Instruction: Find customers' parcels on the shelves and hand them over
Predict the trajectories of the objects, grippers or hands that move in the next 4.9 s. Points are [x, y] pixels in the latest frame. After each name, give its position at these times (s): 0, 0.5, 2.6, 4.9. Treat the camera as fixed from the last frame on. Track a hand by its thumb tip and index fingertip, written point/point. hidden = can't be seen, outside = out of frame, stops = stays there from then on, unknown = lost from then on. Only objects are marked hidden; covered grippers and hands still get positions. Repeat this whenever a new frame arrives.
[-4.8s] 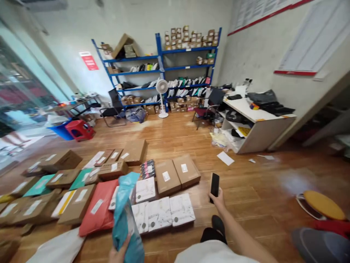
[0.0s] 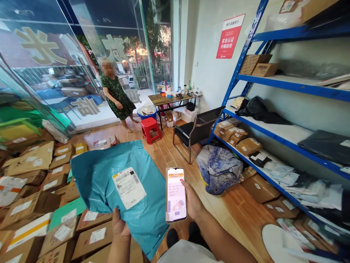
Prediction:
smartphone: [176, 194] [182, 176] [140, 194] hidden
teal plastic mailer bag: [122, 228] [139, 181] [125, 179] hidden
right hand: [181, 181]/[175, 181] [182, 162]/[181, 168] [144, 172]/[136, 176] unknown

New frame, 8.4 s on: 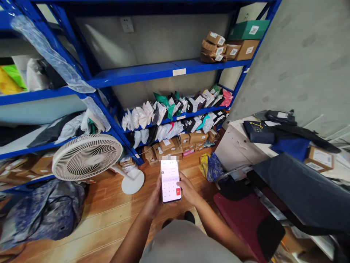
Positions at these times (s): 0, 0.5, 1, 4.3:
smartphone: [170, 180] [168, 178] [164, 176] [178, 136]
left hand: [162, 181]/[163, 171] [161, 184]/[161, 170] [159, 185]/[158, 169] [168, 126]/[168, 124]
right hand: [177, 183]/[171, 175] [175, 183]/[169, 175] [168, 190]/[165, 171] [181, 133]/[178, 135]

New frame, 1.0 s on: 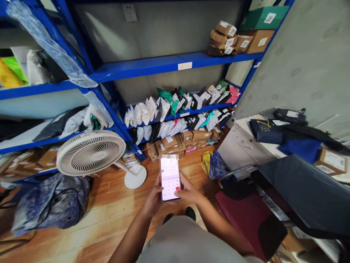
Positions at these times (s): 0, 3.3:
smartphone: [170, 178] [181, 133]
left hand: [164, 187]/[163, 169] [171, 123]/[171, 121]
right hand: [174, 193]/[171, 173] [184, 131]/[181, 132]

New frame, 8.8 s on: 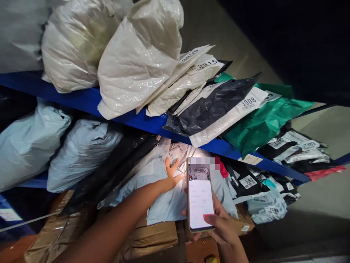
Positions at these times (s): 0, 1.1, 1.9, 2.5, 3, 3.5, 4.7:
smartphone: [200, 195] [205, 207] [207, 209] [204, 201] [214, 208] [238, 238] [169, 245]
pale blue-grey mailer bag: hidden [141, 180] [141, 180] [140, 183] [143, 183] [161, 193] [145, 170]
right hand: [203, 219]/[201, 181] [205, 225]/[203, 189] [207, 228]/[203, 193] [207, 223]/[206, 185] [231, 248]/[215, 193] outside/[226, 225] outside/[175, 203]

